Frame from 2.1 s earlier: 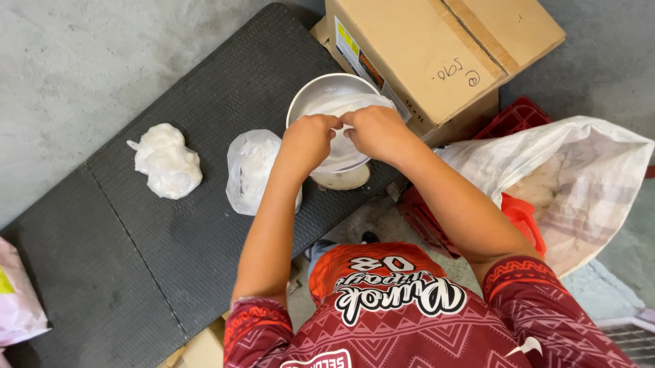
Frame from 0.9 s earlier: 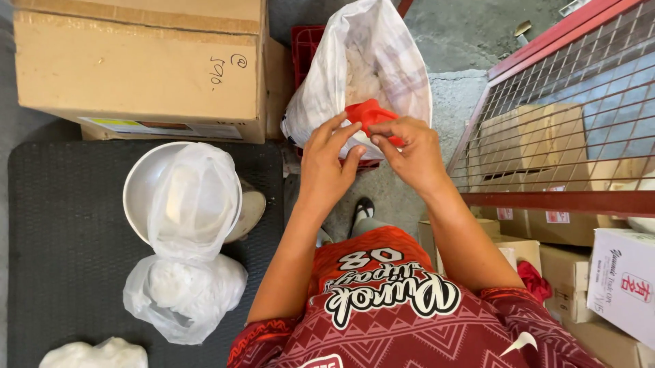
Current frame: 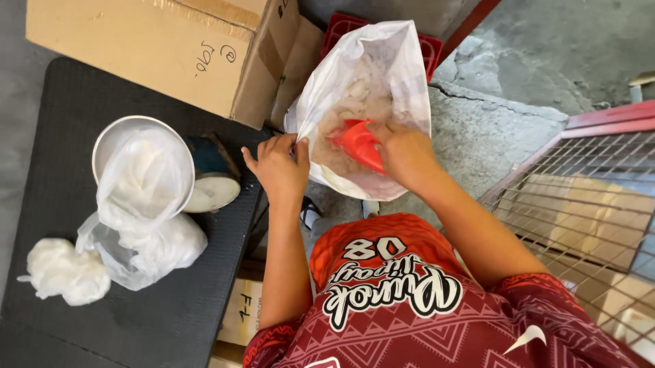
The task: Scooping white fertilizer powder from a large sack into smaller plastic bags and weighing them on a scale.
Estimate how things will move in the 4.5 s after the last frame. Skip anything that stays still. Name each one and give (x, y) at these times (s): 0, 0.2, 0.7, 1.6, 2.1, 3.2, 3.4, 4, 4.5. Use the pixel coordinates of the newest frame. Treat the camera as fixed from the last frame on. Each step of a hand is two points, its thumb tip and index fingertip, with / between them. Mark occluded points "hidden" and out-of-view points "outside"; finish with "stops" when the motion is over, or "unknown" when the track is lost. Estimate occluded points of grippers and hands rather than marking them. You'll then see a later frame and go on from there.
red plastic scoop: (360, 143) (365, 133) (370, 123) (354, 138) (354, 147) (367, 167) (329, 175) (156, 205) (139, 183)
left hand: (304, 143)/(297, 140) (318, 141)/(317, 143) (311, 141)/(306, 143) (315, 143)/(311, 145) (319, 142)/(315, 144) (274, 156)/(269, 153) (238, 174)/(231, 169) (96, 230)/(86, 224) (136, 196)/(130, 188)
right hand: (379, 149)/(370, 127) (376, 154)/(378, 121) (387, 131)/(389, 127) (370, 147)/(371, 137) (362, 153)/(372, 144) (376, 189)/(393, 186) (341, 200)/(358, 196) (163, 224)/(175, 210) (138, 191)/(135, 174)

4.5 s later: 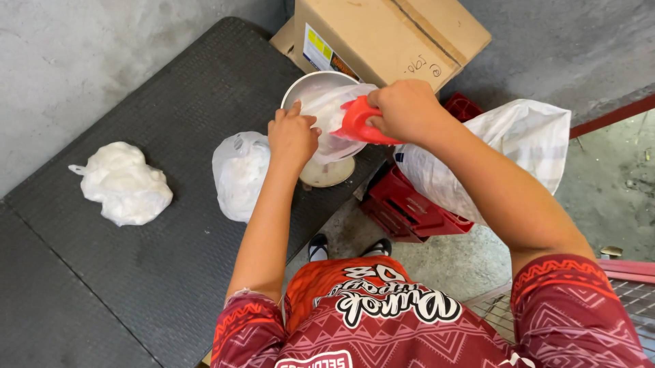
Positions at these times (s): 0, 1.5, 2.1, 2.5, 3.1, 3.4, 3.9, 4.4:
red plastic scoop: (360, 121) (371, 77) (392, 114) (454, 137) (593, 185) (595, 205) (510, 209) (506, 205)
translucent plastic bag of white powder: (327, 123) (319, 127) (341, 123) (339, 131) stops
left hand: (317, 132)/(315, 123) (309, 130)/(305, 100) (337, 117)/(329, 88) (396, 132)/(400, 101) (520, 182)/(530, 158) (520, 193)/(525, 163) (496, 194)/(512, 165) (494, 194)/(509, 167)
right hand: (372, 124)/(378, 111) (336, 104)/(346, 107) (411, 126)/(423, 116) (476, 156)/(485, 153) (607, 206)/(617, 206) (604, 220)/(618, 220) (522, 217)/(520, 216) (517, 218)/(517, 213)

